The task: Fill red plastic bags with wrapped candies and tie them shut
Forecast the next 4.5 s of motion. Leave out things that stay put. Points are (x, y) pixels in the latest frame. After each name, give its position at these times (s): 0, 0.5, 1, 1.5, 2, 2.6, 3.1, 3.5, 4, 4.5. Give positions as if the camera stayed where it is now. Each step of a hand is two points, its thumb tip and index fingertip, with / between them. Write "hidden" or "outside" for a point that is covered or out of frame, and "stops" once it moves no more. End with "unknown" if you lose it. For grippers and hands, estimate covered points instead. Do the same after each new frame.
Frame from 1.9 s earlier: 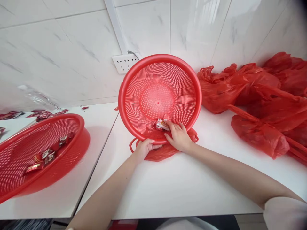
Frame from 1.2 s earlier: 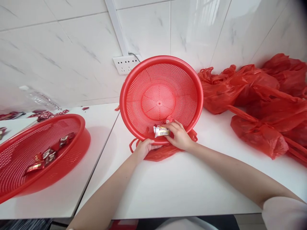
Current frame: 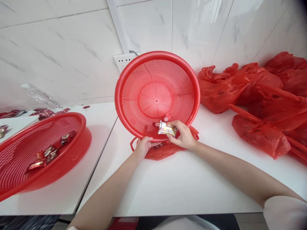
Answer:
red plastic colander: (157, 96) (138, 92) (161, 91) (150, 92) (138, 90) (135, 92) (158, 90) (152, 91) (126, 86) (126, 91)
white and yellow wrapped candy: (167, 129) (164, 146) stops
red and white wrapped candy: (156, 125) (156, 125) (162, 131) (165, 133) (169, 131) (176, 140) stops
red candy with round white logo: (166, 118) (166, 118) (166, 118) (166, 118) (166, 118) (166, 118) (169, 120) (162, 134) (162, 134) (161, 137)
left hand: (153, 137)/(156, 130) (146, 133)/(149, 128) (156, 140)/(158, 130) (150, 136)/(152, 127) (144, 133)/(145, 125) (142, 132)/(144, 127) (155, 139)/(158, 131) (151, 137)/(154, 128) (139, 130)/(141, 126) (133, 127)/(135, 125)
right hand: (167, 135)/(167, 126) (168, 140)/(163, 138) (162, 136)/(159, 129) (167, 126)/(164, 128) (168, 123)/(168, 129) (168, 127)/(173, 133) (164, 135)/(165, 120) (163, 139)/(162, 134) (168, 132)/(168, 138) (170, 124)/(171, 118)

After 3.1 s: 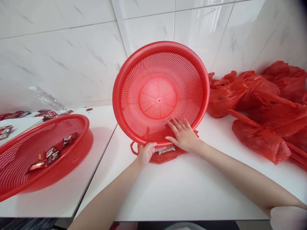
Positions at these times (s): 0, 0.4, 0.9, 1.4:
red plastic colander: (161, 95) (155, 96) (130, 91) (130, 95)
red candy with round white logo: (171, 123) (164, 137) (164, 137) (163, 140)
left hand: (156, 142)/(160, 134) (153, 139)/(156, 131) (142, 132)/(143, 129) (135, 129)/(137, 128)
right hand: (166, 138)/(166, 123) (164, 142)/(163, 137) (170, 135)/(170, 141) (171, 127)/(172, 122)

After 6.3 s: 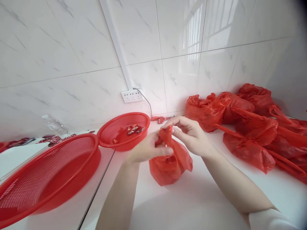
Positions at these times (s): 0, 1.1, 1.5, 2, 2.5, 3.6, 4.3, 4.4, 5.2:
red plastic bag: (170, 161) (165, 148) (167, 154) (168, 149) (163, 142) (204, 132) (281, 124) (267, 126) (267, 126)
red bag stuffed with spare bags: (203, 112) (203, 112) (203, 112) (203, 112) (203, 112) (203, 112) (203, 112) (203, 112) (188, 115)
right hand: (173, 126)/(167, 126) (173, 132)/(171, 134) (169, 126)/(165, 131) (173, 123)/(172, 122) (187, 105)/(185, 115) (206, 125)/(201, 124) (259, 105)/(260, 102) (243, 103)/(241, 102) (200, 109)/(197, 108)

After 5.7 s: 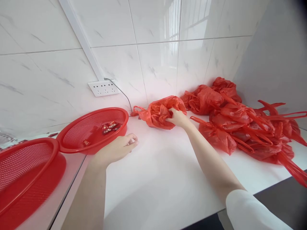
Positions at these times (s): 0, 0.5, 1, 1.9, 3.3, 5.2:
red plastic bag: hidden hidden (154, 123) hidden (178, 94) (149, 146)
crumpled bunch of red plastic bags: hidden hidden (134, 128) (124, 124) (128, 132) (148, 92)
left hand: (138, 143)/(137, 146) (139, 139)/(138, 138) (132, 122)/(134, 120) (117, 134)/(120, 127) (132, 128)/(132, 127) (131, 154)/(137, 145)

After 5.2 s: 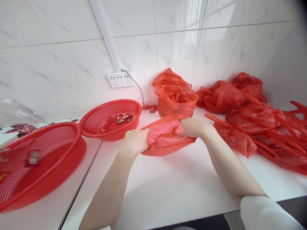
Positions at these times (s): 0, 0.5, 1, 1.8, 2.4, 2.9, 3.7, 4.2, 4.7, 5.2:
red plastic colander: (111, 119) (111, 119) (111, 119) (111, 119) (126, 112) (133, 104) (113, 103) (104, 101) (113, 103) (119, 105)
red plastic bag: (166, 136) (164, 149) (158, 144) (159, 146) (159, 148) (159, 148) (159, 148) (161, 143) (157, 153) (151, 156)
dark red wrapped candy: hidden hidden hidden hidden hidden (155, 126) (159, 134) (160, 140) (153, 150) (157, 146)
left hand: (144, 143)/(149, 136) (164, 145)/(163, 151) (143, 149)/(146, 145) (126, 127)/(136, 133) (132, 138)/(132, 135) (143, 144)/(145, 138) (134, 140)/(135, 134) (134, 139)/(133, 133) (138, 141)/(137, 132) (138, 141)/(139, 134)
right hand: (181, 136)/(180, 133) (167, 138)/(166, 143) (173, 138)/(166, 135) unknown

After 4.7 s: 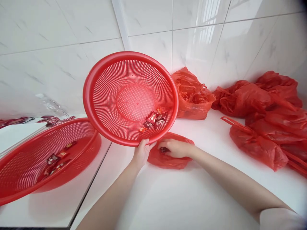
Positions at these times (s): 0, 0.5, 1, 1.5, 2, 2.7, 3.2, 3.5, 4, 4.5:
red plastic colander: (130, 99) (136, 102) (137, 100) (160, 99) (130, 91) (129, 95) (137, 95) (134, 99) (140, 100) (147, 102)
red plastic bag: (170, 153) (164, 155) (168, 151) (168, 155) stops
dark red wrapped candy: (164, 149) (168, 146) (173, 142) (173, 142) (173, 142) hidden hidden hidden hidden hidden
small orange wrapped candy: (142, 129) (142, 129) (142, 129) (154, 134) (159, 143) (165, 152) (165, 152) (165, 152) hidden hidden
dark red and white wrapped candy: hidden hidden hidden hidden (158, 124) (158, 124) (163, 135) (162, 139) (170, 154) (170, 154)
dark red and white wrapped candy: hidden hidden hidden hidden hidden hidden (163, 121) (163, 121) (165, 135) (177, 150)
left hand: (150, 139)/(149, 130) (150, 139)/(150, 132) (151, 139)/(151, 131) (164, 148)/(161, 137) (151, 138)/(149, 127) (151, 138)/(150, 130) (151, 138)/(150, 130) (148, 137)/(149, 131) (151, 139)/(152, 133) (155, 141)/(155, 133)
right hand: (167, 152)/(161, 154) (173, 147)/(171, 150) (172, 134)/(171, 136) (164, 139)/(154, 135) (167, 129)/(163, 128) (164, 136)/(163, 135) (163, 139)/(158, 135) (164, 138)/(159, 138) (165, 139)/(160, 135) (166, 135)/(164, 130)

